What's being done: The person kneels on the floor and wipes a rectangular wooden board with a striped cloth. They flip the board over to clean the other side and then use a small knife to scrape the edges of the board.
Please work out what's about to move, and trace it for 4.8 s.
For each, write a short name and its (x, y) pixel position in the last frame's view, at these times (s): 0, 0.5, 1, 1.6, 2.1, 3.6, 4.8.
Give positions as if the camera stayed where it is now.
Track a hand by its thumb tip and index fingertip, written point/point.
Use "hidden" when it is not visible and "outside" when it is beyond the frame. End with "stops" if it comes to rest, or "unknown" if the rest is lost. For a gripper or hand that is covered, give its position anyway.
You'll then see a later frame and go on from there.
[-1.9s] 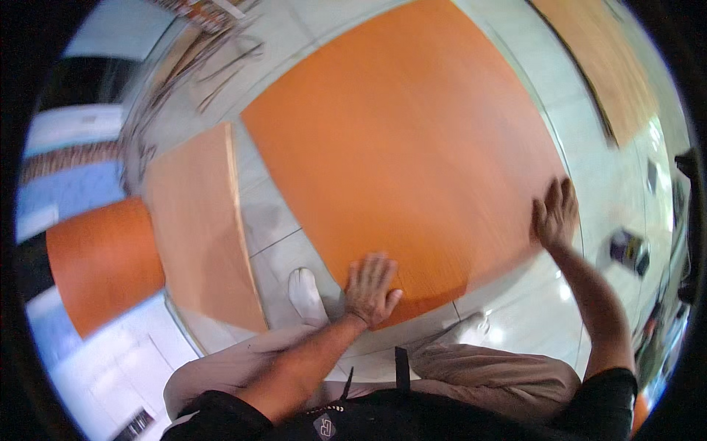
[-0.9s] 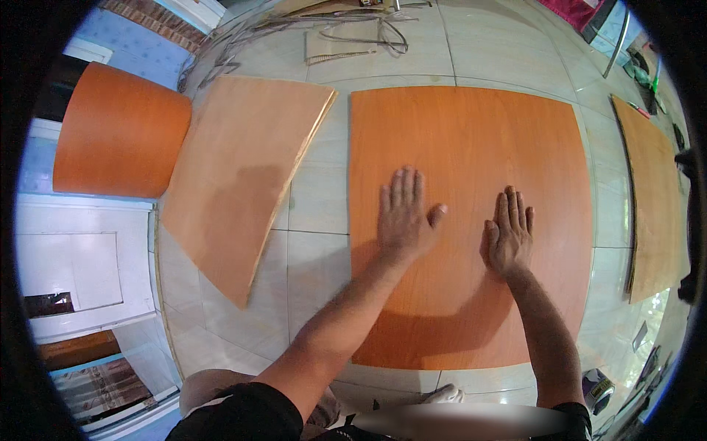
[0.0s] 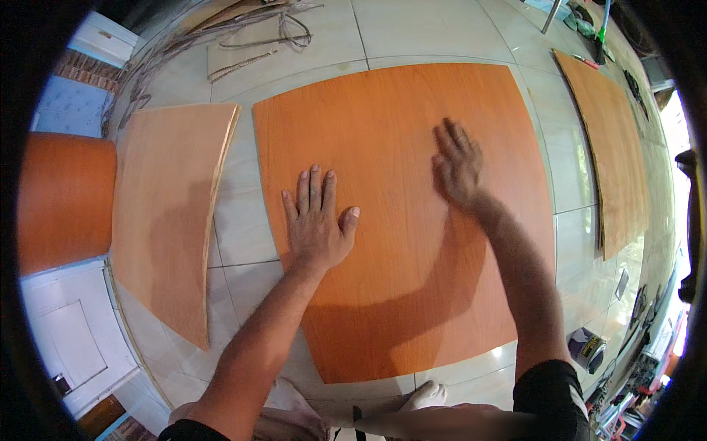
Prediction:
left hand: (351, 210)/(327, 174) (405, 199)/(395, 158) (332, 129)/(303, 104) (336, 137)/(299, 106) (329, 136)/(294, 106) (361, 313)/(319, 297) (363, 319)/(323, 300)
right hand: (433, 160)/(438, 129) (451, 137)/(464, 110) (364, 167)/(361, 135) (456, 86)/(477, 73) (471, 92)/(494, 80) (528, 252)/(553, 248) (375, 315)/(366, 285)

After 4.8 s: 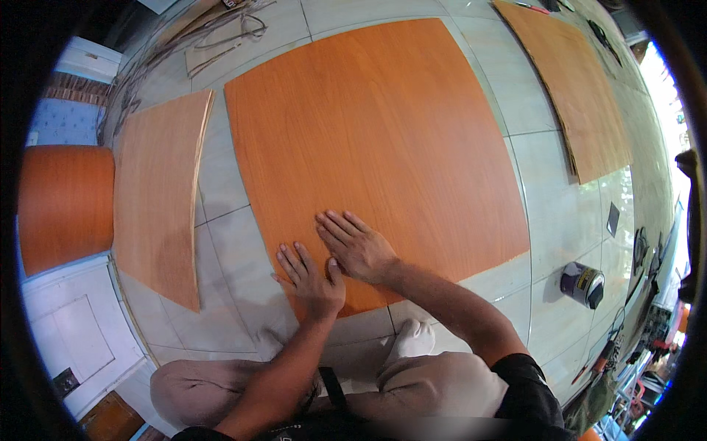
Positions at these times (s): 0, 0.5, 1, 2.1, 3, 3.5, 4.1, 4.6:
left hand: (334, 261)/(295, 245) (335, 269)/(299, 254) (402, 202)/(396, 171) (295, 138)/(276, 110) (328, 72)/(317, 50) (376, 87)/(368, 60) (325, 208)/(291, 185) (330, 201)/(293, 179)
right hand: (343, 253)/(330, 223) (439, 100)/(442, 80) (416, 148)/(407, 123) (409, 147)/(403, 125) (394, 131)/(402, 115) (402, 127)/(403, 116) (490, 241)/(510, 226) (479, 433)/(489, 433)

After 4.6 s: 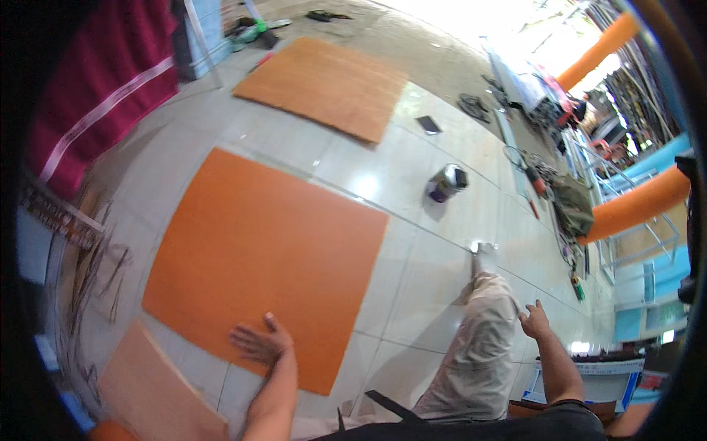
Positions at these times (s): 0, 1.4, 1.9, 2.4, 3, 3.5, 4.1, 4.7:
maroon and white striped cloth: (547, 174) (543, 162) (565, 161) (568, 148) (537, 169) (544, 150) (261, 298) (273, 265)
left hand: (265, 318)/(234, 327) (487, 193)/(457, 164) (487, 194)/(456, 165) (516, 160)/(497, 156) (358, 320)/(319, 326) (437, 295)/(397, 250) (288, 289)/(284, 263) (306, 261)/(272, 275)
right hand: (517, 316)/(526, 307) (540, 173)/(540, 177) (597, 155)/(597, 160) (581, 130)/(587, 130) (564, 153)/(565, 147) (588, 92)/(579, 83) (319, 282)/(304, 265) (295, 219)/(273, 244)

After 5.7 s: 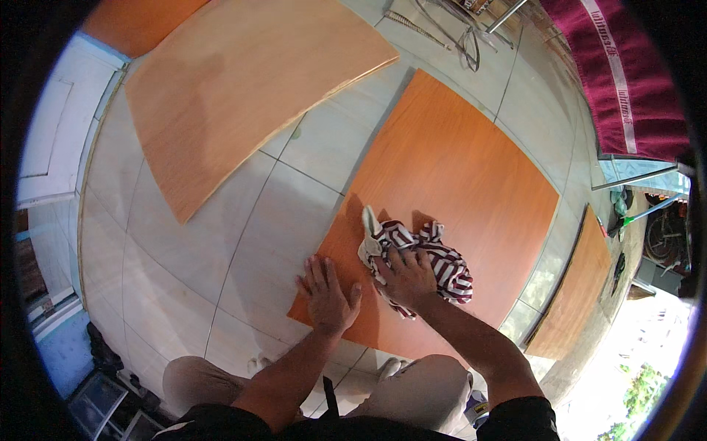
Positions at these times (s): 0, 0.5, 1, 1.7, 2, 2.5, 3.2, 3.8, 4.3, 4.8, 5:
maroon and white striped cloth: (422, 261) (433, 185) (442, 132) (408, 252) (405, 245) (460, 148) (419, 263) (512, 164) (455, 289) (511, 230) (532, 198)
left hand: (356, 285)/(324, 261) (353, 295)/(321, 271) (345, 298)/(315, 272) (393, 257)/(394, 212) (398, 252)/(407, 218) (463, 135)/(466, 117) (427, 250)/(422, 228) (523, 147)/(515, 132) (452, 293)/(449, 267) (513, 221)/(510, 206) (540, 187)/(537, 173)
right hand: (375, 284)/(377, 258) (389, 180)/(398, 166) (401, 105)/(414, 100) (408, 242)/(413, 220) (413, 236)/(414, 221) (472, 135)/(474, 134) (418, 260)/(432, 258) (525, 154)/(523, 160) (459, 291)/(467, 287) (518, 226)/(519, 231) (545, 192)/(543, 197)

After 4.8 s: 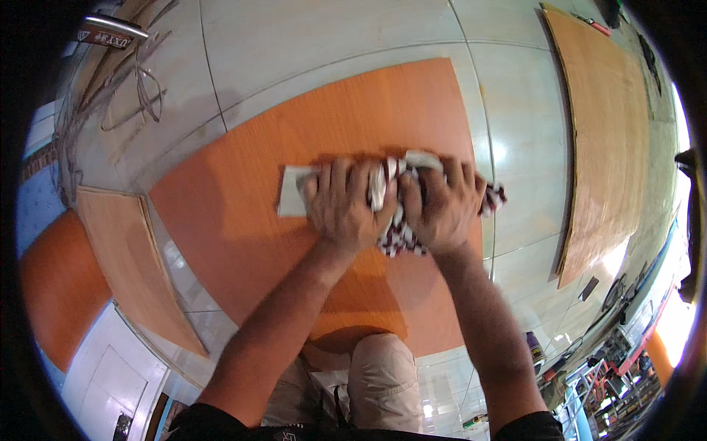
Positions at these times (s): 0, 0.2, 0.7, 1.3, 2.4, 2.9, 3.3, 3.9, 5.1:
maroon and white striped cloth: (395, 201) (404, 110) (378, 295) (366, 130) (432, 112) (363, 304) (323, 212) (326, 311) (277, 308)
left hand: (390, 185)/(368, 166) (401, 80)/(376, 65) (381, 300)/(359, 280) (363, 98)/(341, 89) (436, 76)/(405, 66) (359, 310)/(340, 293) (308, 189)/(287, 191) (315, 304)/(289, 294) (258, 285)/(247, 282)
right hand: (408, 180)/(421, 177) (418, 77)/(432, 78) (386, 291)/(403, 268) (376, 96)/(392, 93) (449, 77)/(458, 84) (366, 301)/(371, 289) (314, 182)/(324, 174) (326, 310)/(326, 286) (265, 288)/(268, 277)

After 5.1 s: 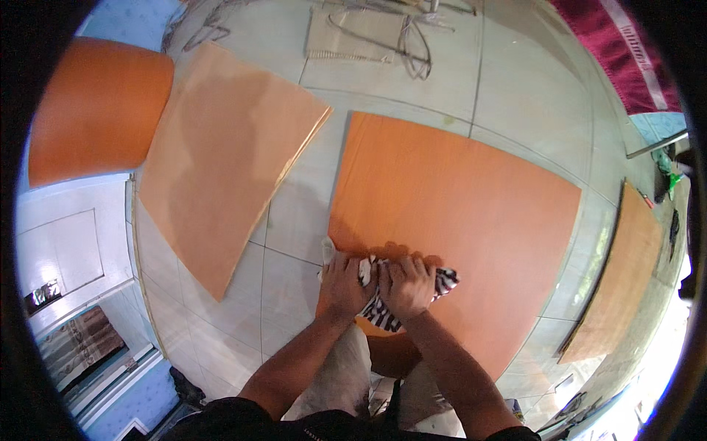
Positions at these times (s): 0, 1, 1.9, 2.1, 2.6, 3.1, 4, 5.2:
maroon and white striped cloth: (382, 289) (373, 285) (413, 184) (415, 306) (494, 191) (479, 227) (554, 196) (557, 199)
left hand: (376, 260)/(361, 251) (362, 268)/(352, 253) (409, 161)/(389, 147) (416, 280)/(400, 273) (499, 163)/(483, 157) (483, 204)/(469, 192) (564, 172)/(555, 160) (565, 173)/(557, 162)
right hand: (385, 266)/(391, 258) (375, 261)/(384, 258) (418, 162)/(426, 156) (423, 281)/(431, 275) (507, 164)/(510, 166) (496, 201)/(501, 203) (572, 176)/(571, 181) (573, 175)/(574, 182)

